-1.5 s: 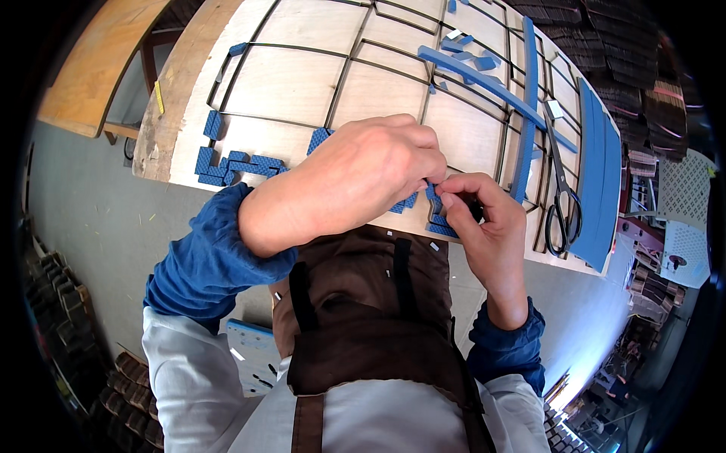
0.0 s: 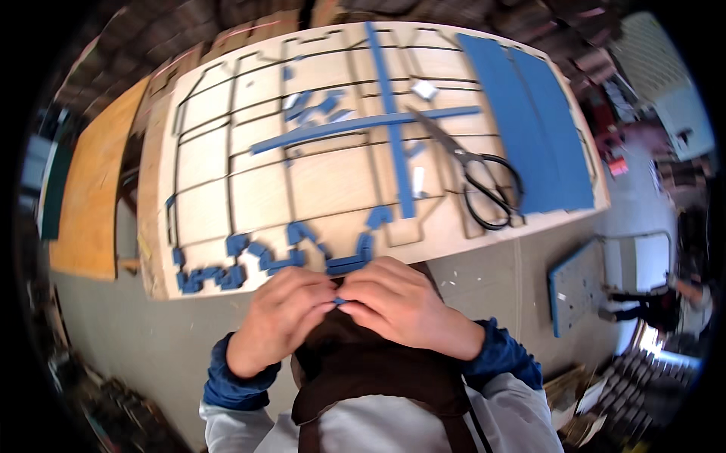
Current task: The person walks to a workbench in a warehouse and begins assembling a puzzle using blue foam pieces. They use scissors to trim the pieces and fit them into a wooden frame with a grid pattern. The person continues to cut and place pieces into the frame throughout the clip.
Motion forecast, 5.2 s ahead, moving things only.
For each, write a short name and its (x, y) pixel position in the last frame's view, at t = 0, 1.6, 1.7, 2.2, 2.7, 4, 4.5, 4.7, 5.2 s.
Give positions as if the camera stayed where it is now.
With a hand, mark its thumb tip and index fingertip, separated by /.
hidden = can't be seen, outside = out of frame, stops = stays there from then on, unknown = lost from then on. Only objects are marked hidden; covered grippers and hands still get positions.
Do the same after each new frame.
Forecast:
small blue foam piece: (339, 301) hidden hidden (313, 333) (263, 321) (295, 310) (327, 300) (333, 290) (329, 282)
left hand: (329, 309)/(327, 294) (253, 279)/(267, 260) (266, 275)/(279, 259) (310, 339)/(301, 321) (270, 329)/(254, 315) (300, 321)/(281, 302) (327, 313)/(314, 295) (332, 303)/(321, 291) (332, 294)/(323, 287)
right hand: (344, 311)/(345, 295) (245, 289)/(258, 271) (270, 300)/(281, 281) (347, 338)/(333, 330) (375, 249)/(375, 240) (368, 252)/(364, 247) (373, 290)/(365, 283) (380, 288)/(373, 282) (386, 309)/(380, 302)

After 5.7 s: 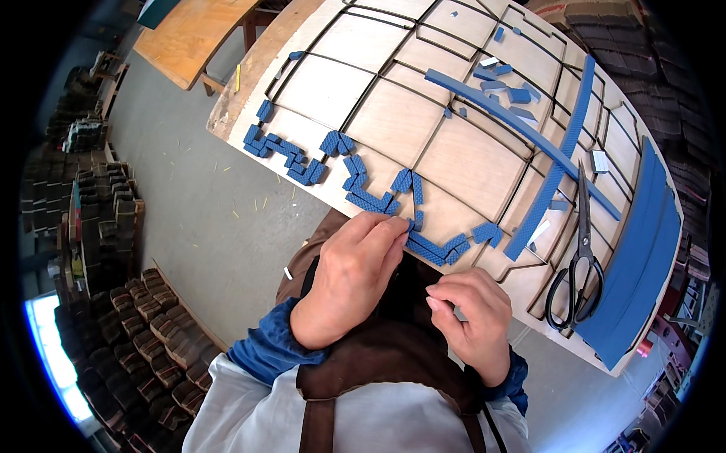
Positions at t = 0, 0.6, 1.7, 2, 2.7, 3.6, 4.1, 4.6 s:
small blue foam piece: (410, 225) (409, 226) (416, 223) (413, 226) (422, 221) (420, 221) (419, 221) (424, 247)
left hand: (399, 239)/(403, 224) (394, 246)/(402, 222) (402, 223)/(402, 205) (400, 225)/(403, 206) (105, 316)/(169, 314) unknown
right hand: (429, 299)/(435, 290) (429, 299)/(434, 287) (428, 302)/(433, 291) (427, 304)/(433, 292) (448, 251)/(453, 245) (420, 224)/(433, 216) (420, 223)/(428, 216) (417, 260)/(437, 254)

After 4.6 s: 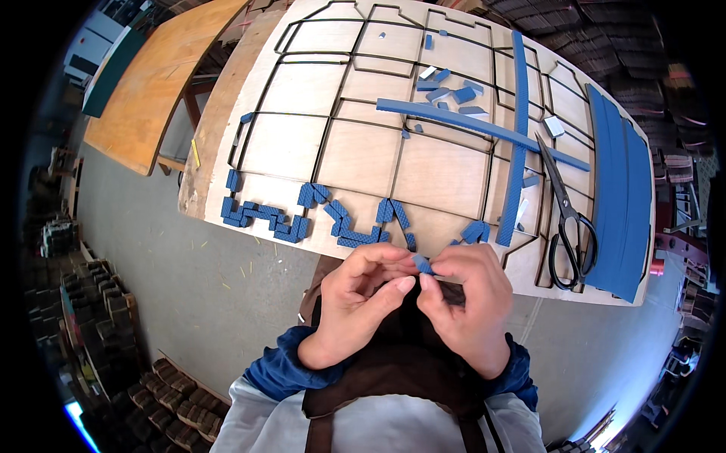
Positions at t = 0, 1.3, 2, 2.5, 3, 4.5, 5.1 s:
black-handled scissors: (566, 210) (560, 208) (579, 220) (597, 244) (594, 251) (490, 269) (519, 253)
small blue foam piece: (423, 264) (372, 191) (406, 156) stops
small blue foam piece: (438, 94) (438, 94) hidden hidden hidden (462, 214) (459, 241)
left hand: (406, 286)/(402, 251) (362, 203)/(366, 182) (419, 76)/(417, 74) (423, 96)/(422, 92) (421, 102)/(427, 92) (439, 222)/(451, 194) (449, 239)/(450, 214)
right hand: (420, 278)/(437, 267) (554, 241)/(575, 226) (565, 254)/(582, 241) (567, 269)/(589, 253) (560, 277)/(582, 253) (465, 298)/(492, 277) (463, 268)/(495, 247)

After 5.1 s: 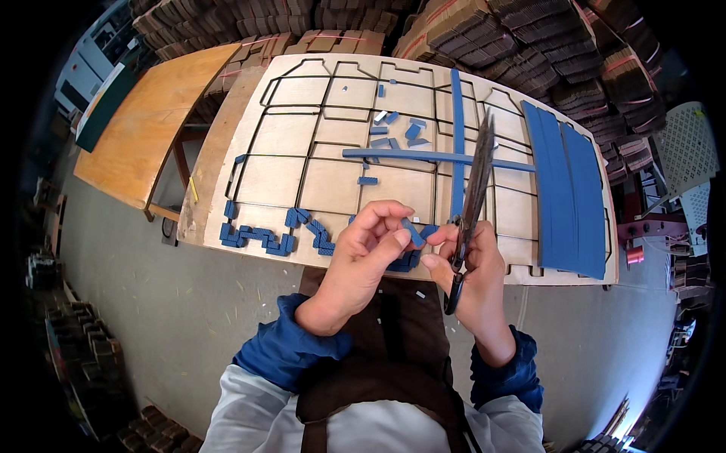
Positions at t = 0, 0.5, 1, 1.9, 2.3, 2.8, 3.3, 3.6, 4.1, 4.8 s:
black-handled scissors: (464, 238) (438, 224) (479, 240) (460, 256) (444, 254) (431, 265) (428, 269) (442, 263) (447, 264) (449, 264)
small blue foam piece: (413, 233) (414, 256) (292, 207) (312, 216) (326, 218) (353, 233) (353, 230) (371, 225) (382, 226) (384, 224)
left hand: (406, 234)/(404, 217) (410, 269)/(411, 255) (292, 216)/(290, 198) (310, 223)/(308, 207) (325, 226)/(321, 208) (345, 241)/(344, 220) (349, 237)/(340, 214) (370, 229)/(361, 212) (379, 230)/(371, 216) (381, 227)/(375, 215)
right hand: (421, 258)/(446, 240) (418, 257)/(434, 233) (452, 273)/(475, 251) (430, 293)/(460, 263) (424, 301)/(456, 266) (418, 314)/(450, 263) (416, 313)/(451, 278) (433, 308)/(463, 284) (438, 305)/(467, 288) (439, 298)/(476, 291)

